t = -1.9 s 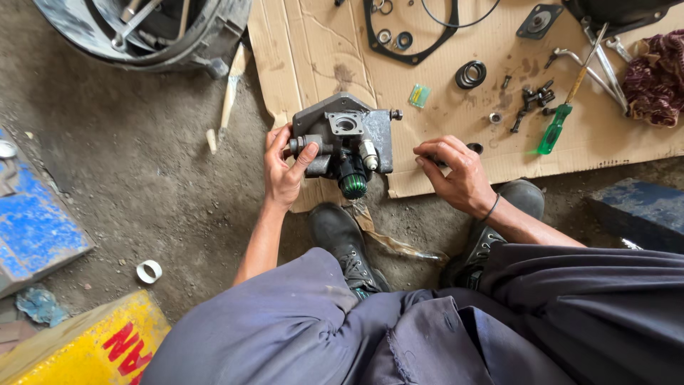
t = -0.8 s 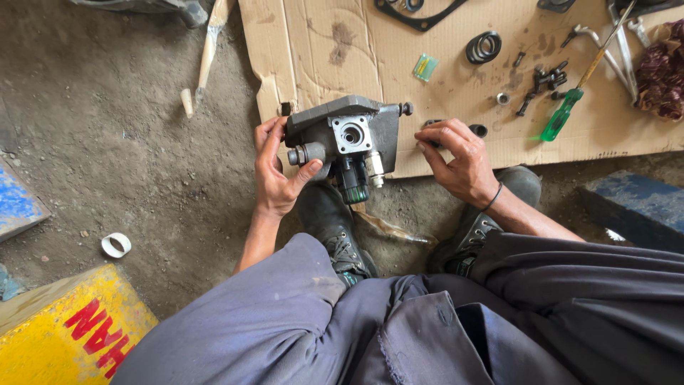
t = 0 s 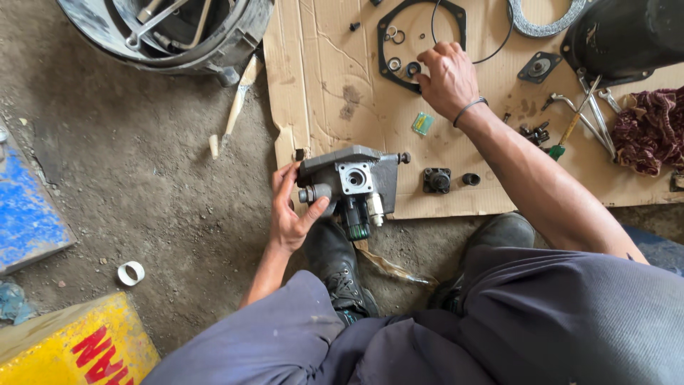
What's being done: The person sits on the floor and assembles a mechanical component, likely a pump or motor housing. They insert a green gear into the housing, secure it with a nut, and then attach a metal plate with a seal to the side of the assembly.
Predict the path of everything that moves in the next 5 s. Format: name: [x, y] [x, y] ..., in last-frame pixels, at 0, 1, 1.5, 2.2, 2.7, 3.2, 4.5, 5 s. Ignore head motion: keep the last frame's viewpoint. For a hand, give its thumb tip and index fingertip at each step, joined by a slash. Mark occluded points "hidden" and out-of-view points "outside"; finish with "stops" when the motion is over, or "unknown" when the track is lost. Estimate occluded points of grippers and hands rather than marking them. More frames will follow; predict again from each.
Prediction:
dark metal housing with green ribbed knob: [348, 186] [345, 166] [348, 149] [360, 160] stops
small black rubber cap with tether: hidden hidden [448, 80] [395, 138] [397, 138] [396, 142] [378, 132] hidden
left hand: [326, 202]/[303, 162] [317, 161]/[311, 153] [314, 119]/[314, 142] [354, 129]/[348, 115] [360, 140]/[357, 135] [361, 144]/[360, 127] [358, 129]/[354, 130] [354, 129]/[348, 133]
right hand: [419, 76]/[421, 61] [373, 17]/[369, 4] [449, 82]/[450, 63] [405, 137]/[401, 133] [401, 144]/[396, 125] [399, 157]/[392, 133] [373, 132]/[374, 131] [374, 131]/[377, 129]

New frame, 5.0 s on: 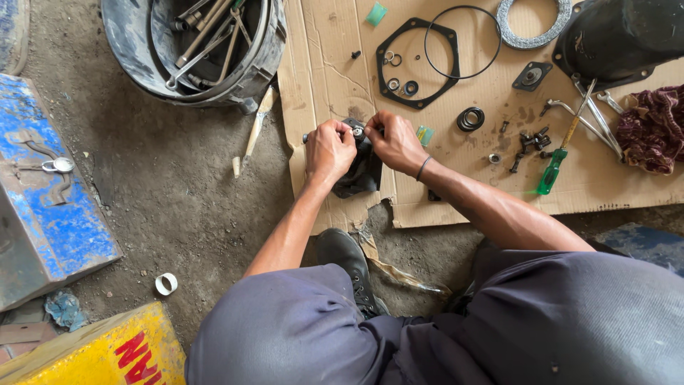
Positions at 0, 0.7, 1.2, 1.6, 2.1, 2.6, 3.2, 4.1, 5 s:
left hand: [350, 130]/[346, 134] [351, 129]/[348, 128] [355, 125]/[354, 125] [363, 128]/[357, 131] [358, 126]/[354, 128] [361, 123]/[357, 126] [357, 123]/[356, 125] [360, 145]/[353, 138] [362, 149]/[354, 146]
right hand: [367, 131]/[371, 130] [369, 129]/[375, 131] [371, 128]/[372, 128] [372, 129]/[373, 130] [373, 127]/[373, 121] [391, 134]/[373, 129] [392, 142]/[376, 133] [373, 145]/[376, 144] [371, 151]/[375, 153]

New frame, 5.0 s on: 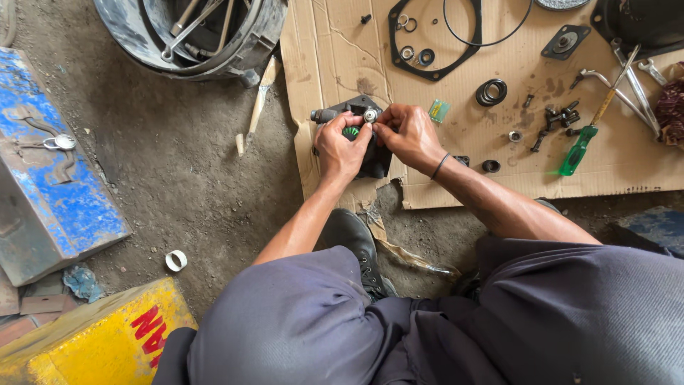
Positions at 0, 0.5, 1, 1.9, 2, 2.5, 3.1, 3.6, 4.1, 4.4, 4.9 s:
left hand: [368, 125]/[359, 122] [366, 123]/[360, 121] [369, 125]/[362, 121] [369, 125]/[364, 121] [369, 124]/[363, 122] [366, 121]/[362, 120] [368, 119]/[366, 120] [365, 120]/[364, 116] [363, 119]/[369, 114] [364, 117]/[370, 111] [365, 111]/[366, 107]
right hand: [377, 127]/[382, 129] [378, 126]/[380, 129] [377, 127]/[383, 129] [379, 124]/[383, 112] [380, 123]/[383, 110] [384, 117]/[383, 110] stops

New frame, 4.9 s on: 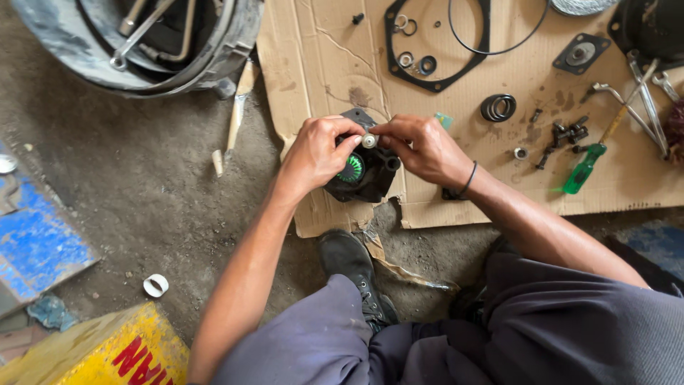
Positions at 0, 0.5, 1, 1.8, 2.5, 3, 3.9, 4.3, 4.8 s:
small black rubber cap with tether: hidden hidden [407, 141] [417, 137] [410, 113] [406, 150] hidden hidden hidden
left hand: [359, 137]/[360, 130] [365, 144]/[367, 124] [363, 146]/[370, 132] [364, 145]/[372, 133] [366, 144]/[374, 132] [365, 145]/[375, 133] [366, 145]/[375, 133] [369, 148]/[378, 135] [373, 151]/[380, 134]
right hand: [384, 141]/[374, 131] [383, 169]/[389, 151] [401, 149]/[408, 131] [414, 144]/[419, 133] [409, 124]/[411, 113] [389, 152]/[395, 146] [389, 148]/[389, 152] [395, 141]/[397, 139] [399, 141]/[400, 134]

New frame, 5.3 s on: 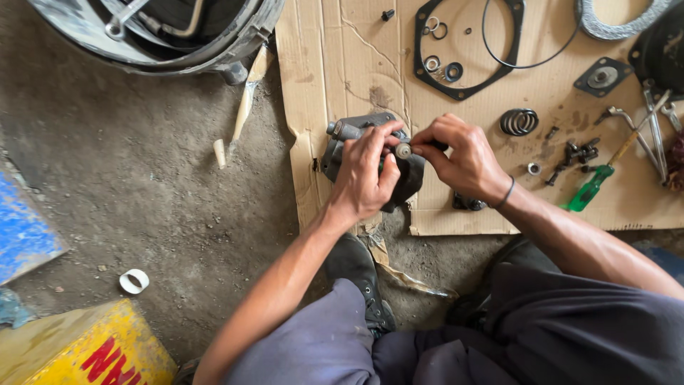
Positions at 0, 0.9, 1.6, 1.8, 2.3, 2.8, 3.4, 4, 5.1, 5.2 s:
dark metal housing with green ribbed knob: [374, 160] [358, 153] [352, 158] [352, 158] [352, 157] [368, 163] [375, 170] stops
left hand: [389, 156]/[398, 121] [396, 171]/[389, 124] [402, 177]/[406, 111] [400, 177]/[410, 111] [391, 172]/[395, 110] [393, 158]/[403, 105] [385, 153]/[393, 111] [386, 152]/[389, 99] [391, 146]/[388, 97] [389, 147]/[389, 98]
right hand: [415, 151]/[415, 143] [418, 164]/[412, 155] [422, 159]/[416, 154] [425, 159]/[416, 153] [422, 152]/[414, 147] [420, 148]/[418, 141] stops

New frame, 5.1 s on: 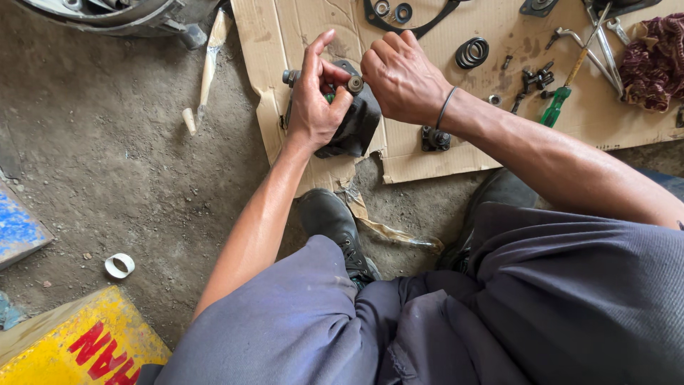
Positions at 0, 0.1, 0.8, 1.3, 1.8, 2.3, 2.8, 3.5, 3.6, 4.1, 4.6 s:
small black rubber cap with tether: hidden hidden hidden [382, 67] [383, 64] [383, 62] [369, 76] [352, 91] [352, 91] [358, 88] [364, 85]
left hand: [345, 87]/[330, 32] [343, 89]/[331, 33] [344, 88]/[324, 30] [343, 88]/[324, 28] [361, 96]/[342, 47] [364, 93]/[347, 49] [361, 96]/[341, 55] [361, 97]/[330, 49] [362, 97]/[327, 50] [363, 103]/[320, 51] [366, 108]/[309, 66]
right hand: [368, 78]/[373, 71] [368, 79]/[370, 70] [371, 82]/[374, 76] [370, 75]/[374, 68] [373, 81]/[374, 76] [375, 74]/[379, 70] [372, 86]/[365, 63] [377, 86]/[348, 81] [376, 85]/[346, 82] [369, 86]/[355, 84] outside

